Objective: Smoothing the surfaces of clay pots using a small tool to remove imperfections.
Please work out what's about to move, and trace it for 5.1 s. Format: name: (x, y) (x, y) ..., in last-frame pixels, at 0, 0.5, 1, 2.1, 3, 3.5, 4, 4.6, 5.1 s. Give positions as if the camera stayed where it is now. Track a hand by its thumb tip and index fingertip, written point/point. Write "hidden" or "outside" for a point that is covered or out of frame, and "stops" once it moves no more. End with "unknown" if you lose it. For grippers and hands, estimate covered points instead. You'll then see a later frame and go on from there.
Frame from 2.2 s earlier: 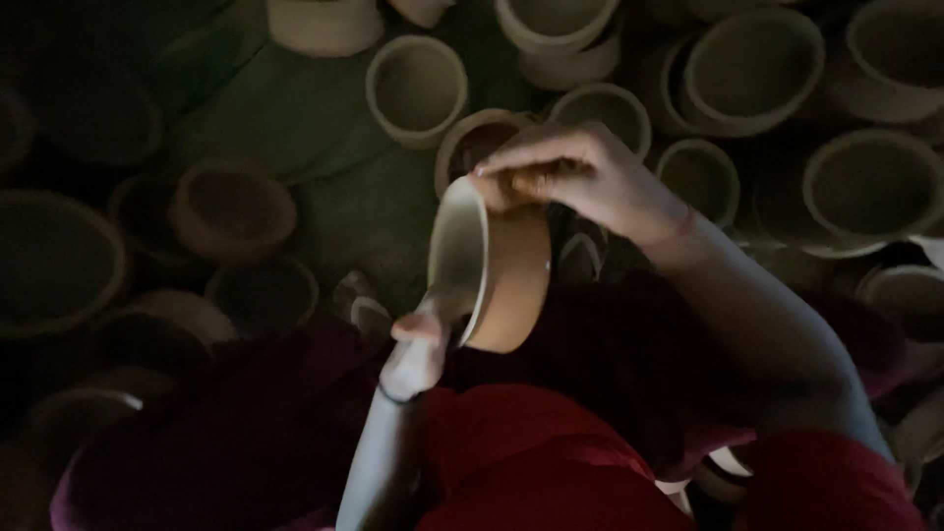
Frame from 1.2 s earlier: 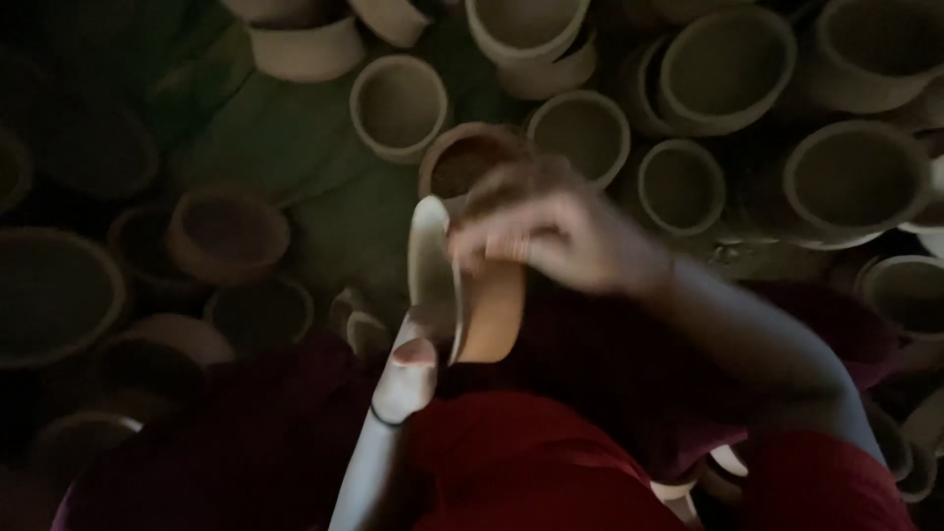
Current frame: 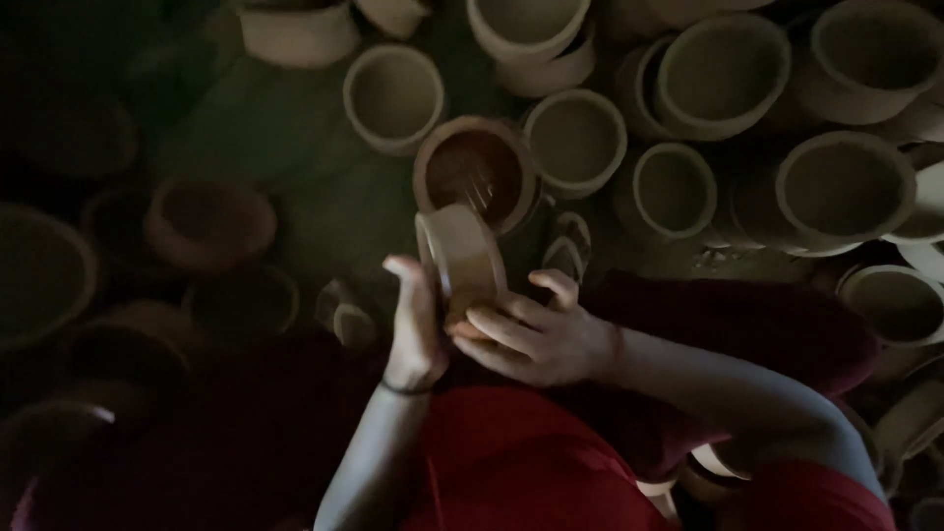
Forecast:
small orange sponge: (466, 323) (479, 305) (494, 228) (501, 208) (558, 134) (491, 255) (431, 139) (503, 194) (804, 148)
shallow clay pot: (462, 265) (455, 291) (474, 277) (475, 290) (478, 182) (478, 182) (478, 182) (478, 182) (462, 194)
left hand: (391, 263)/(459, 241) (391, 264)/(447, 230) (411, 284)/(458, 266) (342, 326)/(449, 314) (418, 232)/(436, 220) (376, 231)/(389, 212) (381, 225)/(385, 209) (367, 232)/(367, 207) (435, 167)/(459, 157)
right hand: (478, 341)/(456, 338) (491, 321)/(473, 314) (497, 231)/(476, 223) (495, 206)/(482, 200) (570, 136)/(562, 109) (514, 251)/(486, 258) (458, 140)/(425, 157) (513, 203)/(523, 171) (793, 179)/(805, 150)

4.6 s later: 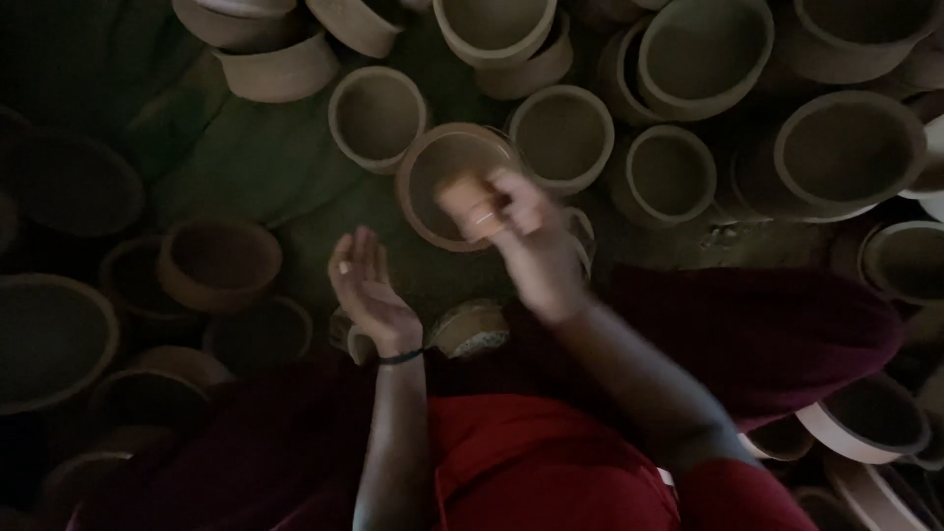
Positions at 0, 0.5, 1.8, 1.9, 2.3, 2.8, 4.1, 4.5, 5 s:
small orange sponge: (470, 204) (766, 113) hidden hidden (533, 86) (556, 139) (462, 134) (458, 155) (410, 235)
shallow clay pot: (459, 187) (436, 206) outside outside outside stops
shallow clay pot: hidden hidden outside outside outside outside (352, 250) (369, 241) (383, 237)
left hand: (343, 262)/(343, 235) (402, 185)/(430, 169) (15, 79)/outside outside outside outside (278, 291)/(303, 263) (274, 293)/(321, 245) (285, 281)/(335, 234)
right hand: (480, 213)/(488, 178) (759, 147)/(767, 115) unknown

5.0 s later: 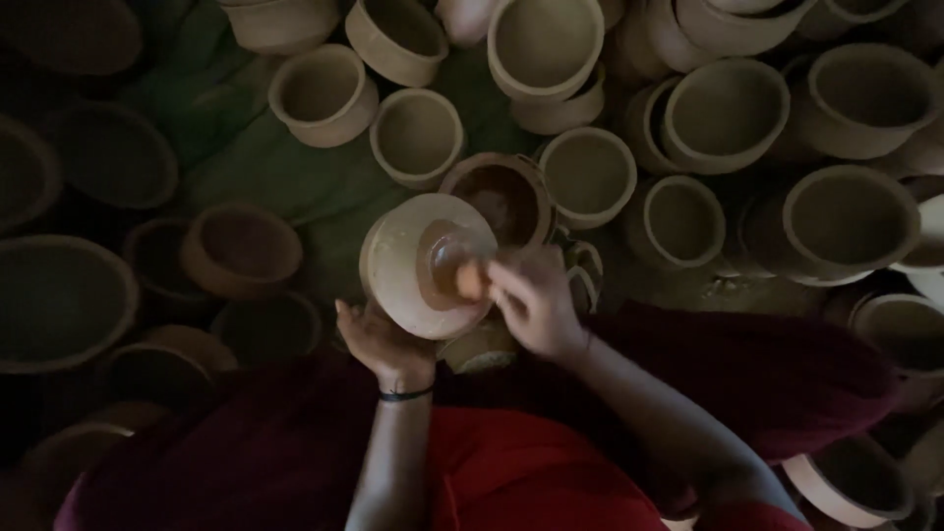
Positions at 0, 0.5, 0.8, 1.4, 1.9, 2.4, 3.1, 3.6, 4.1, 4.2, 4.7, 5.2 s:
small orange sponge: (472, 279) (473, 292) (445, 208) (450, 208) (406, 310) (509, 194) (454, 341) (458, 354) (453, 356) (460, 274) (459, 271) (464, 263)
shallow clay pot: (428, 265) (435, 258) (445, 267) (429, 261) (431, 258) (441, 265) (431, 284) (448, 294) (458, 307) (470, 310) stops
left hand: (337, 303)/(389, 260) (339, 303)/(392, 261) (334, 303)/(404, 259) (334, 312)/(391, 263) (360, 300)/(396, 264) (378, 295)/(407, 264) (342, 293)/(418, 256) (334, 298)/(441, 264) (368, 299)/(451, 270) (388, 312)/(452, 277) (382, 305)/(436, 267) (386, 315)/(433, 288)
right hand: (484, 286)/(472, 268) (491, 292)/(477, 275) (470, 217)/(436, 199) (473, 238)/(456, 214) (436, 316)/(409, 304) (513, 205)/(498, 174) (460, 356)/(446, 352) (464, 364)/(442, 361) (465, 361)/(444, 356) (478, 299)/(452, 293) (473, 286)/(449, 283) (475, 287)/(454, 283)

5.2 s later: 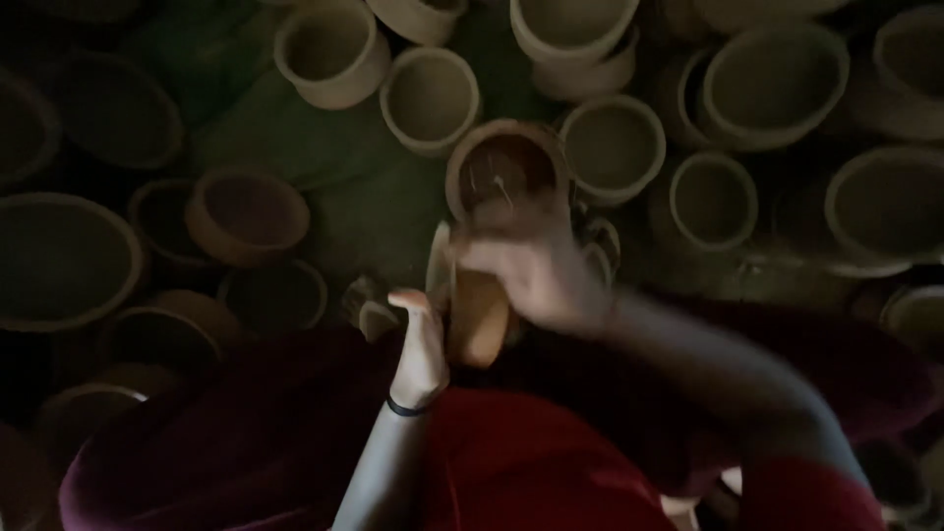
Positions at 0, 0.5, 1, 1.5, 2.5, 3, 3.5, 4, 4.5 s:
small orange sponge: (466, 245) (471, 272) (477, 297) (460, 299) (475, 339) (568, 188) (617, 184) (454, 228) (454, 189)
shallow clay pot: (470, 295) (470, 308) (474, 318) (464, 313) (483, 279) (493, 274) (514, 206) (507, 199) (507, 199)
left hand: (389, 300)/(437, 273) (392, 288)/(461, 261) (404, 289)/(463, 275) (386, 287)/(448, 259) (372, 266)/(475, 256) (379, 288)/(487, 293) (481, 167)/(510, 163) (390, 258)/(410, 254) (393, 249)/(412, 250)
right hand: (478, 270)/(456, 266) (485, 293)/(465, 295) (488, 315)/(473, 311) (475, 307)/(456, 305) (489, 358)/(471, 350) (561, 199)/(550, 178) (630, 180)/(625, 159) (485, 232)/(460, 217) (484, 167)/(449, 175)

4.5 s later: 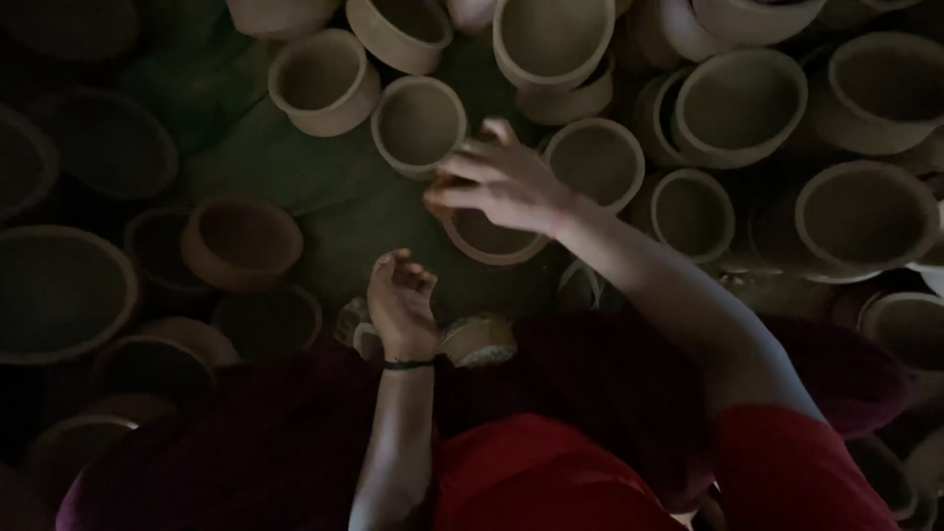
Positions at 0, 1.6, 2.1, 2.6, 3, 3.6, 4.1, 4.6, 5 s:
small orange sponge: (444, 196) hidden hidden (745, 132) (615, 223) (483, 199) (510, 164) (408, 299) (393, 253)
shallow clay pot: (496, 209) (167, 225) (74, 103) (62, 84) stops
shallow clay pot: outside outside outside outside (188, 20) (415, 283) (387, 269) (411, 263) (418, 268)
left hand: (383, 258)/(402, 258) (187, 264)/(180, 266) (108, 172)/(105, 166) outside (236, 51)/(191, 25) (320, 319)/(349, 285) (295, 322)/(333, 277) (304, 313)/(357, 267) (307, 309)/(367, 267)

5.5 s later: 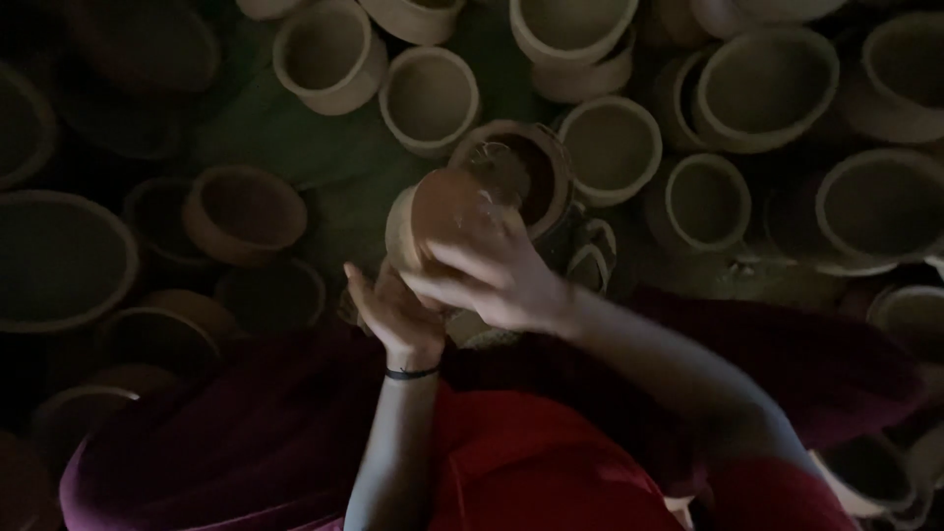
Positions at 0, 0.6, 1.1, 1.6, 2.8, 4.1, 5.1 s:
small orange sponge: (428, 283) (521, 261) (505, 187) (490, 189) (440, 229) (468, 292) (472, 323)
shallow clay pot: (445, 236) (442, 242) (445, 242) (447, 238) (459, 273) (462, 289) (460, 274)
left hand: (346, 268)/(405, 231) (379, 268)/(402, 243) (390, 268)/(406, 242) (346, 280)/(399, 237) (383, 294)/(440, 255) (391, 268)/(462, 241) (378, 267)/(458, 242)
right hand: (445, 280)/(413, 268) (532, 266)/(514, 244) (514, 211)/(497, 178) (495, 209)/(494, 173) (448, 245)/(422, 227) (484, 302)/(461, 299) (472, 342)/(456, 337)

